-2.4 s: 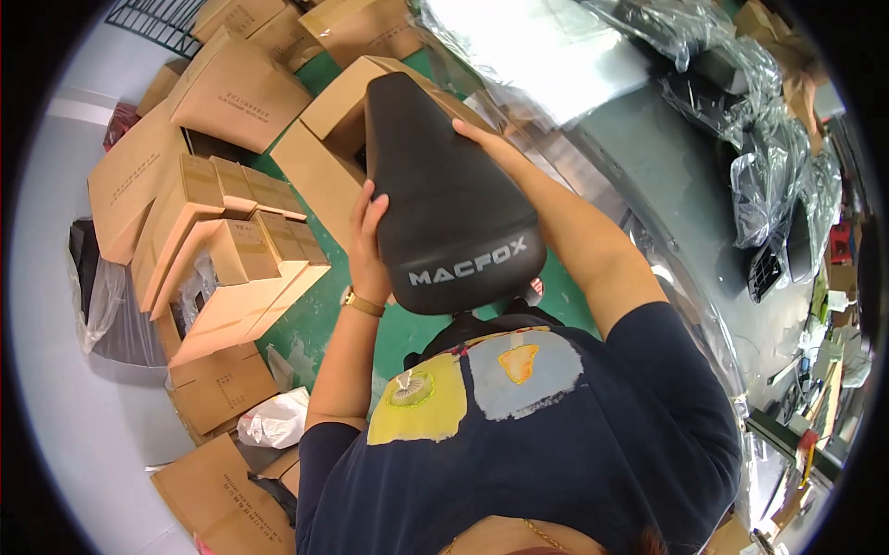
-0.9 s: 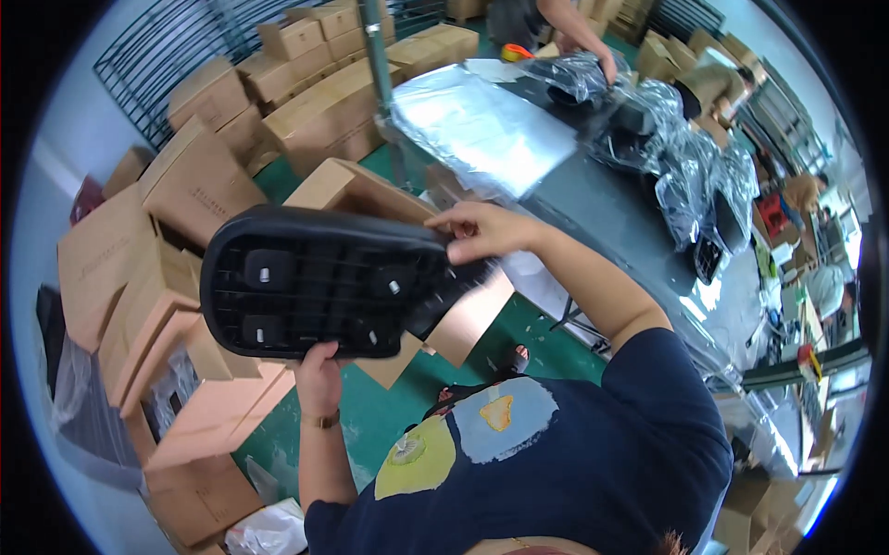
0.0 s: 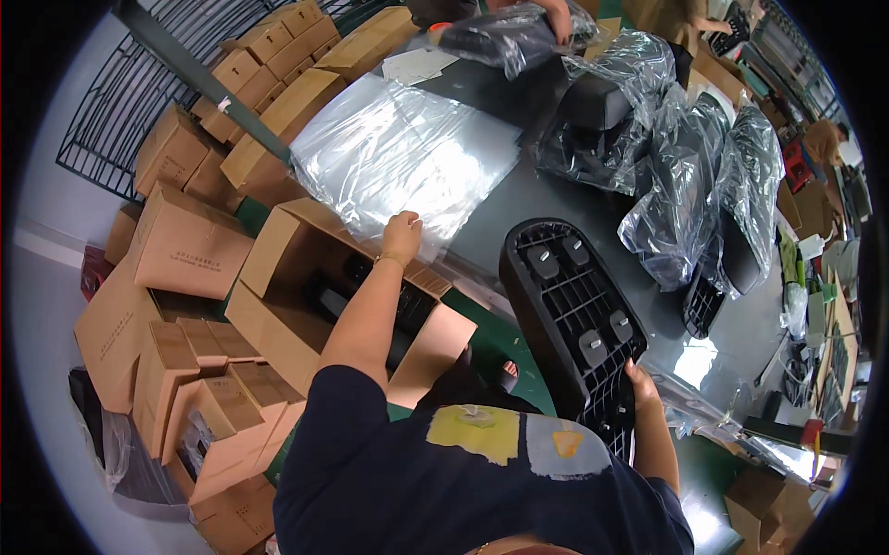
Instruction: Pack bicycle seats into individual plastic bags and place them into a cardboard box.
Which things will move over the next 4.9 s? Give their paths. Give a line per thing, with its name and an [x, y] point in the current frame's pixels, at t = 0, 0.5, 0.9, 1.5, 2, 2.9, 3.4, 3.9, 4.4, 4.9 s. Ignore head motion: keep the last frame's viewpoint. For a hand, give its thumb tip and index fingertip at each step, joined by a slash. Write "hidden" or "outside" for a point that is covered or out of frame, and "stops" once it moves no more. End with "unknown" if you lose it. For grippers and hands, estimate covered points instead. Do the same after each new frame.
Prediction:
black MACFOX bicycle seat: [576, 333] [554, 294] [510, 252] [508, 234] [508, 234] [508, 234] [508, 234] [511, 228] [484, 223] [497, 164]
clear plastic bag: [403, 160] [406, 160] [391, 143] [388, 130] [368, 137] [386, 132] [437, 119] [446, 125] [464, 142] [497, 139]
left hand: [423, 223]/[417, 218] [414, 195]/[416, 197] [326, 150]/[332, 150] [426, 179]/[417, 167] [351, 201]/[356, 210] [404, 175]/[401, 172] [441, 175]/[440, 158] [462, 169]/[470, 157] [517, 204]/[532, 196] [531, 251]/[550, 239]
right hand: [632, 360]/[607, 355] [609, 308]/[594, 309] [553, 240]/[556, 249] [426, 173]/[410, 132] [428, 106]/[431, 113] [457, 119]/[472, 123] [543, 168]/[543, 177] [572, 338]/[572, 320] [557, 342]/[561, 311] [528, 270]/[535, 251]

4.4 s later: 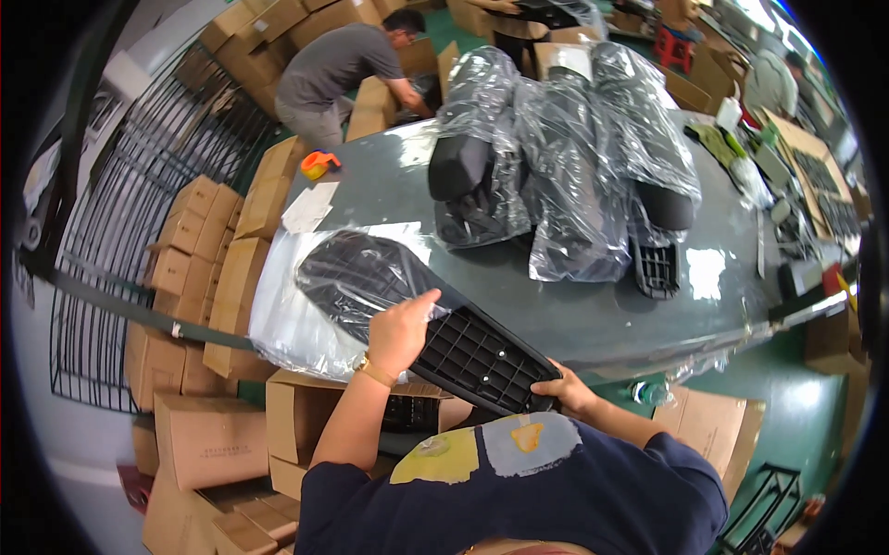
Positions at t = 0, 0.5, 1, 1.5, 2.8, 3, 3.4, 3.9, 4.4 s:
black MACFOX bicycle seat: [424, 326] [405, 268] [394, 211] [398, 182] hidden hidden hidden [374, 192] [374, 192]
black MACFOX bicycle seat: hidden hidden hidden hidden [399, 445] [392, 446] [342, 459] [358, 513] [348, 538]
clear plastic bag: [358, 284] [369, 264] [360, 207] [387, 183] hidden hidden hidden [372, 191] [372, 191]
left hand: [428, 310]/[436, 295] [456, 346]/[465, 327] [412, 299]/[422, 281] [420, 367]/[424, 359] [454, 453]/[471, 457] [445, 457]/[462, 459] [380, 478]/[391, 471] [408, 511]/[395, 512] outside
right hand: [535, 390]/[527, 360] [479, 346]/[478, 323] [446, 296]/[454, 273] [430, 246]/[433, 235] [484, 277]/[489, 236] [486, 274]/[484, 242] [469, 293]/[467, 288] [444, 363]/[438, 355] [364, 464]/[343, 446]

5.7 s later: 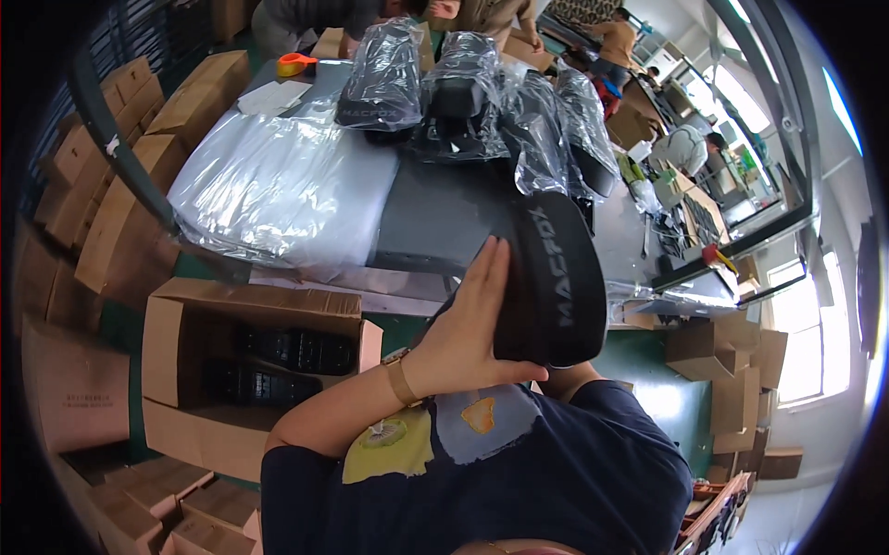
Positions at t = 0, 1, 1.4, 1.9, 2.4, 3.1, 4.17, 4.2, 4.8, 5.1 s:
black MACFOX bicycle seat: [545, 284] [494, 261] [499, 281] [485, 275] [457, 239] [438, 229] [420, 202] stops
clear plastic bag: [285, 187] [285, 187] [285, 187] [285, 187] [274, 191] [272, 192] [278, 168] [279, 165] [274, 173] [284, 176]
left hand: [536, 376]/[504, 246] [557, 307]/[473, 216] [410, 256]/[439, 257] [355, 217]/[344, 218] [361, 216]/[356, 214] [339, 214]/[331, 214] [321, 183]/[327, 186] [308, 187]/[313, 191] [329, 181]/[324, 182] [345, 200]/[337, 203]
right hand: [520, 232]/[495, 248] [504, 224]/[484, 245] [518, 239]/[516, 247] [510, 238]/[514, 250] [495, 206]/[502, 220] [476, 195]/[485, 200] [368, 153]/[365, 152] [376, 143]/[372, 143] [368, 137]/[375, 140] [386, 158]/[395, 160]

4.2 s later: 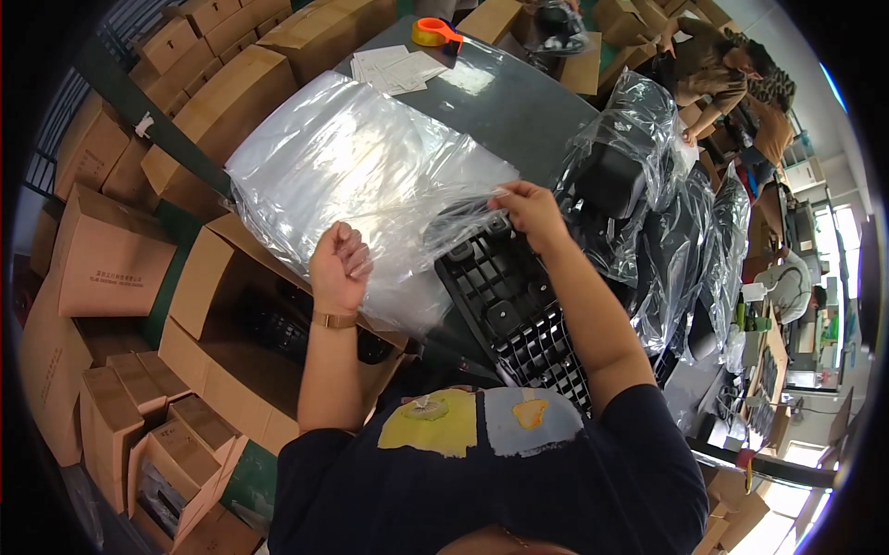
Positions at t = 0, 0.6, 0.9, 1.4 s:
clear plastic bag: [364, 183] [357, 173] [376, 176] [413, 182]
left hand: [386, 239]/[390, 245] [418, 228]/[412, 229] [432, 249]/[422, 247] [467, 218]/[456, 224]
right hand: [494, 201]/[489, 194] [489, 179]/[497, 180] [501, 210]/[511, 212] [539, 174]/[537, 185]

